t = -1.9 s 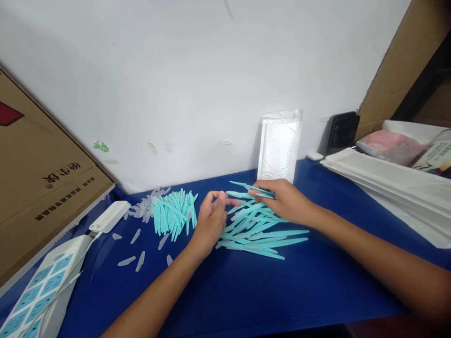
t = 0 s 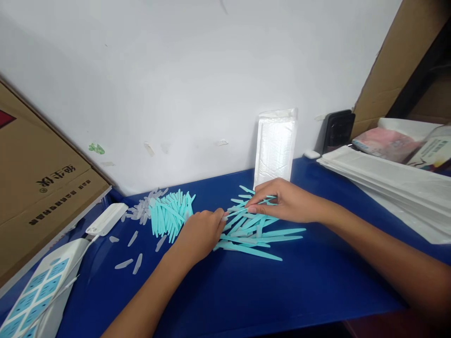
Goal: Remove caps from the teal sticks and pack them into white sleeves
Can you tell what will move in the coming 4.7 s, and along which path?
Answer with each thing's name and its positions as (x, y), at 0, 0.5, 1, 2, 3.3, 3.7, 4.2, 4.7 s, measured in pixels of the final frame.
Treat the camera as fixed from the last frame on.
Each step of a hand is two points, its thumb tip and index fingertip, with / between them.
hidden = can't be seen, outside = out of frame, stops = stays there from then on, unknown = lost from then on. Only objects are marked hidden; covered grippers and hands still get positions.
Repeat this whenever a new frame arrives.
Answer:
small bunch of teal sticks: (254, 204) (245, 210) (245, 209) (271, 181) (242, 201) (246, 198) (247, 199) (247, 206)
left hand: (227, 219)/(221, 228) (225, 210)/(218, 221) (225, 208)/(221, 211) (220, 196)/(220, 212) (220, 204)/(215, 216) (219, 196)/(219, 203) (219, 195)/(218, 202) (229, 201)/(223, 207)
right hand: (250, 212)/(248, 215) (241, 218)/(233, 214) (240, 216)/(236, 213) (277, 151)/(265, 186) (244, 201)/(237, 204) (247, 199)/(242, 199) (249, 200)/(243, 202) (245, 207)/(237, 206)

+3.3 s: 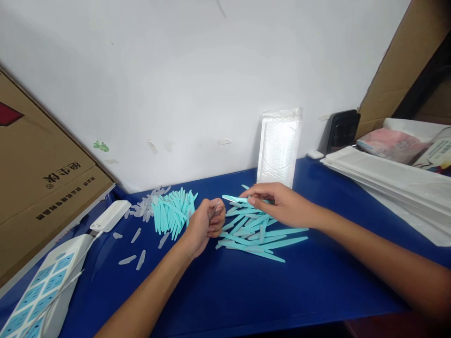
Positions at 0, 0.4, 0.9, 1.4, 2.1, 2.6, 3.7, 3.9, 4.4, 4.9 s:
large bunch of teal sticks: hidden hidden hidden hidden hidden hidden hidden (199, 189) (256, 186) (265, 174)
left hand: (223, 203)/(218, 214) (222, 195)/(222, 201) (223, 194)/(221, 201) (233, 200)/(226, 205) (193, 187)/(195, 179) (168, 186)/(168, 180) (149, 187)/(150, 179) (151, 185)/(145, 177) (229, 201)/(230, 207) (220, 198)/(224, 203)
right hand: (248, 200)/(240, 203) (250, 197)/(246, 198) (252, 199)/(246, 201) (248, 205)/(240, 205) (241, 212)/(239, 213) (162, 249)/(173, 232) unknown

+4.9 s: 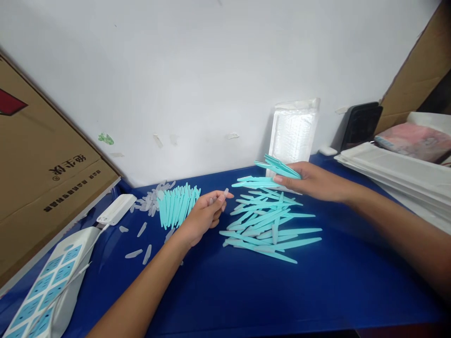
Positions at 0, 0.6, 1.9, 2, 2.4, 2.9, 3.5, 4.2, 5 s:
large bunch of teal sticks: (278, 170) (274, 175) (277, 173) (277, 172) (278, 173) (279, 171) (273, 179) (276, 170) (276, 174)
handful of translucent caps: (213, 199) (204, 197) (203, 198) (202, 198) (203, 198) (203, 198) (208, 202) (212, 198) (216, 193)
left hand: (228, 195)/(232, 199) (222, 188)/(224, 193) (225, 190)/(224, 186) (224, 190)/(224, 186) (226, 192)/(224, 186) (224, 191)/(223, 186) (233, 197)/(232, 193) (224, 194)/(228, 189) (222, 188)/(220, 196)
right hand: (275, 182)/(280, 190) (271, 188)/(276, 194) (275, 185)/(278, 192) (276, 184)/(278, 192) (276, 185)/(281, 193) (277, 184)/(280, 191) (273, 190)/(278, 198) (272, 182)/(282, 189) (272, 187)/(278, 194)

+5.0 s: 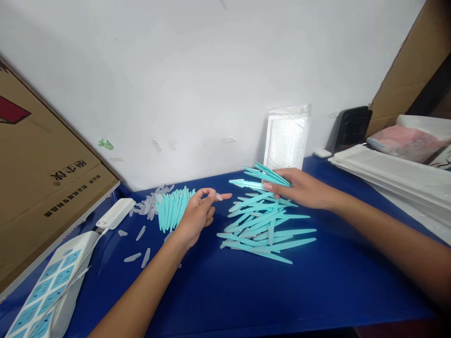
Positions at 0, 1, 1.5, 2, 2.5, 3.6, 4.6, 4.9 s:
large bunch of teal sticks: (270, 177) (265, 184) (269, 173) (270, 172) (269, 172) (268, 176) stops
handful of translucent caps: (214, 196) (212, 204) (207, 210) hidden hidden hidden hidden hidden
left hand: (218, 191)/(217, 199) (231, 198)/(227, 204) (215, 198)/(224, 195) (220, 191)/(223, 199) (221, 194)/(222, 189) (215, 189)/(219, 197) (226, 196)/(226, 190) (226, 197)/(225, 190)
right hand: (266, 189)/(273, 196) (260, 197)/(262, 201) (263, 182)/(268, 188) (265, 182)/(268, 187) (265, 181)/(268, 187) (264, 183)/(271, 191) (264, 191)/(269, 198) (264, 188)/(274, 197)

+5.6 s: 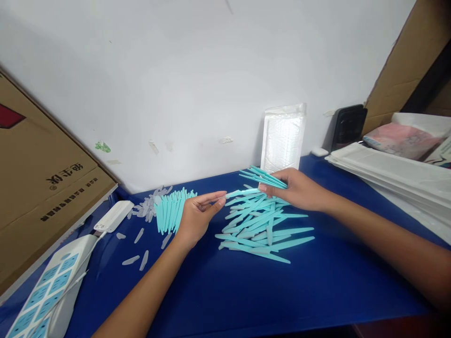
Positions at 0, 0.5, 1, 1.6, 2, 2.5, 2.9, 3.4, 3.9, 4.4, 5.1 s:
large bunch of teal sticks: (265, 178) (264, 188) (266, 180) (266, 176) (266, 176) (265, 178) (261, 184) (261, 187) (263, 186) (260, 195) (263, 180)
left hand: (227, 201)/(226, 193) (210, 195)/(215, 194) (210, 201)/(216, 195) (217, 192)/(223, 200) (218, 195)/(224, 200) (219, 193)/(217, 204) (222, 194)/(217, 205) (223, 195)/(225, 208) (227, 197)/(225, 206) (238, 204)/(235, 213) (223, 196)/(229, 205)
right hand: (259, 192)/(270, 200) (259, 196)/(271, 203) (260, 188)/(275, 194) (260, 185)/(263, 193) (260, 187)/(263, 194) (259, 189)/(265, 196) (256, 197)/(270, 206) (257, 201)/(270, 207) (259, 204)/(275, 208) (256, 213)/(273, 215) (258, 187)/(258, 196)

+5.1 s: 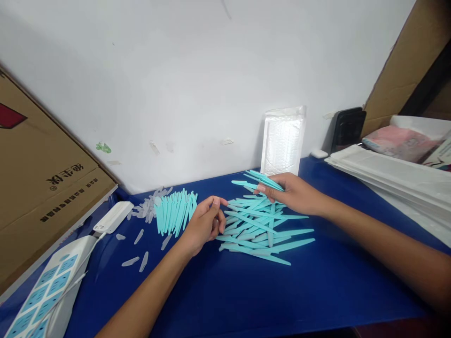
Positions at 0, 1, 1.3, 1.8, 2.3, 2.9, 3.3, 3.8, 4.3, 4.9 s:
large bunch of teal sticks: (264, 181) (264, 179) (265, 179) (262, 183) (262, 185) (260, 194) (260, 192) (257, 198) (263, 190) (261, 187)
left hand: (223, 197)/(230, 206) (218, 193)/(222, 211) (215, 193)/(220, 202) (221, 195)/(218, 201) (227, 204)/(220, 204) (224, 196)/(221, 205) (223, 195)/(223, 206) (235, 202)/(238, 216) (222, 196)/(223, 195) (227, 200)/(223, 199)
right hand: (259, 188)/(258, 198) (259, 187)/(260, 198) (259, 187)/(259, 198) (257, 193)/(258, 203) (257, 194)/(257, 204) (256, 204)/(258, 214) (256, 203)/(259, 214) (251, 209)/(261, 220) (257, 196)/(268, 204) (258, 197)/(266, 203)

